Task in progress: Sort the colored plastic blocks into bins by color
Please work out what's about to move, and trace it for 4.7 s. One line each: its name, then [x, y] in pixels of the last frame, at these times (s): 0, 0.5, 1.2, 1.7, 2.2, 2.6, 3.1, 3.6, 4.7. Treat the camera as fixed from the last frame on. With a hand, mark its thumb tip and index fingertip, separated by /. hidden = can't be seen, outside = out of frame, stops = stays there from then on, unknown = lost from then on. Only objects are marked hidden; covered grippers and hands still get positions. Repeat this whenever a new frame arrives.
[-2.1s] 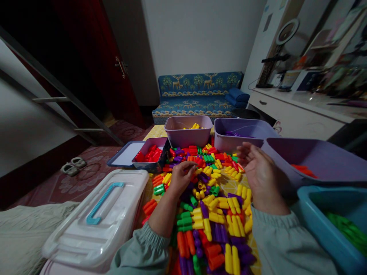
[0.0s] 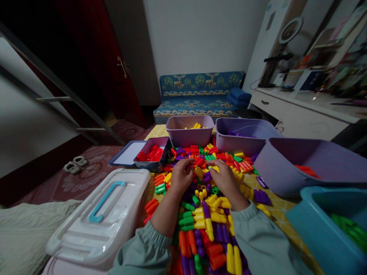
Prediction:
yellow plastic block: [213, 169] [208, 168] [199, 168] [198, 166] [200, 148] [195, 127] stops
green plastic block: hidden hidden hidden hidden hidden hidden [213, 169] [217, 172] [204, 167]
left hand: [192, 169]/[197, 162] [197, 175]/[201, 171] [195, 166]/[197, 164] [194, 162]/[194, 159] [198, 145]/[199, 142] [192, 146]/[192, 141] [205, 178]/[204, 167] [205, 178]/[206, 168] [200, 171]/[202, 167]
right hand: [212, 169]/[206, 164] [206, 176]/[200, 173] [201, 170]/[199, 166] [200, 167]/[204, 163] [204, 145]/[208, 144] [206, 140]/[207, 138] [213, 171]/[211, 162] [215, 172]/[214, 168] [207, 165]/[205, 161]

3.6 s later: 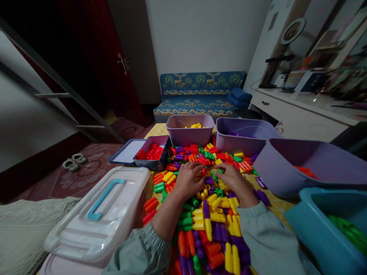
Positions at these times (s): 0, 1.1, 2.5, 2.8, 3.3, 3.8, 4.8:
green plastic block: [217, 172] [204, 166] [209, 165] [210, 167] hidden hidden hidden
purple plastic block: hidden hidden hidden hidden [198, 176] [205, 163] hidden
left hand: [204, 177]/[206, 168] [200, 171]/[202, 166] [199, 166]/[193, 156] [190, 195]/[192, 185] [201, 176]/[194, 175] [203, 167]/[198, 167] [201, 175]/[203, 173]
right hand: [215, 172]/[214, 167] [207, 164]/[205, 160] [212, 163]/[212, 161] [213, 163]/[212, 162] [210, 162]/[208, 162] [205, 165]/[204, 162] unknown

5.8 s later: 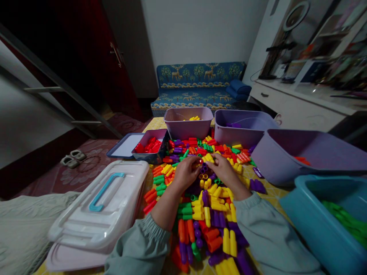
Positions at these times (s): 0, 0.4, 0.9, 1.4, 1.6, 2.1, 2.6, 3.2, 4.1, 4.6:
yellow plastic block: [209, 159] [208, 160] [207, 160] [207, 160] [207, 160] [203, 160] [194, 154] [186, 108] hidden hidden
left hand: [201, 167]/[202, 159] [200, 168]/[202, 161] [201, 168]/[203, 161] [200, 168]/[203, 160] [199, 167]/[202, 158] [199, 166]/[202, 156] [196, 156]/[193, 153] [184, 112]/[186, 105] [187, 168]/[187, 159] [187, 172]/[196, 163]
right hand: [206, 161]/[207, 159] [204, 161]/[208, 166] [205, 162]/[205, 164] [205, 161]/[205, 164] [204, 162]/[204, 162] [203, 161]/[201, 159] [210, 155]/[211, 153] [209, 160]/[208, 157] stops

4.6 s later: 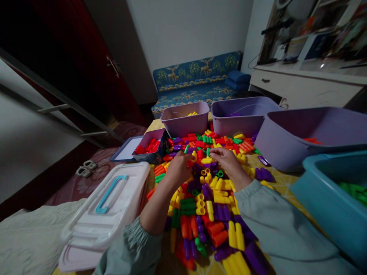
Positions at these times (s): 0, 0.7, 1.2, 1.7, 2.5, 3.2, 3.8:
orange plastic block: [191, 163] [203, 148] [205, 148] [270, 111] hidden hidden hidden
left hand: [188, 167]/[196, 158] [207, 151]/[205, 151] [208, 152]/[206, 158] [207, 156]/[208, 154] [208, 159]/[208, 155] [207, 157]/[207, 156] [202, 155]/[203, 152]
right hand: [210, 154]/[209, 151] [209, 147]/[206, 149] [208, 151]/[207, 149] [265, 117]/[263, 119] [227, 136]/[224, 138] [207, 155]/[205, 156] [208, 155]/[206, 156]

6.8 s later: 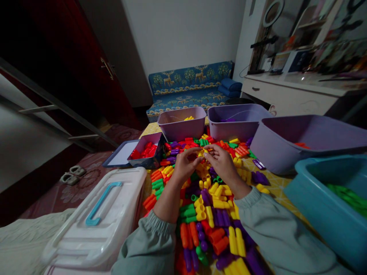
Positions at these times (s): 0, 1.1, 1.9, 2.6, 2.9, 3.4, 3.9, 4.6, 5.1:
yellow plastic block: [202, 153] [203, 150] [202, 152] [191, 107] [192, 118] hidden hidden hidden hidden
left hand: [205, 158]/[203, 151] [203, 157]/[201, 146] [203, 158]/[200, 147] [204, 164]/[202, 156] [204, 164]/[202, 156] [204, 163]/[203, 160] [203, 157]/[204, 155] [206, 152]/[206, 149] unknown
right hand: [204, 153]/[203, 149] [205, 154]/[206, 147] [207, 153]/[203, 150] [192, 117]/[190, 107] [197, 130]/[192, 120] [207, 152]/[205, 152] [205, 160]/[204, 157] [207, 156]/[207, 151] [229, 114]/[231, 115]

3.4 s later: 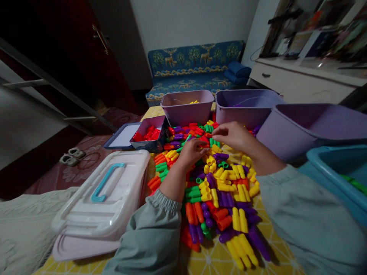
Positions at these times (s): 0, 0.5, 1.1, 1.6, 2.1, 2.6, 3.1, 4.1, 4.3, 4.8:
green three-prong plastic block: hidden hidden hidden hidden hidden [205, 143] [208, 142] [326, 100] outside hidden
left hand: [209, 149]/[208, 145] [209, 142]/[210, 141] [214, 137]/[212, 134] unknown
right hand: [213, 138]/[211, 137] [211, 145]/[210, 142] [214, 141]/[213, 136] [241, 97]/[244, 98] [217, 144]/[217, 137] [205, 148]/[203, 141] [207, 143]/[206, 139] [316, 102]/[313, 95] outside [213, 137]/[212, 134]

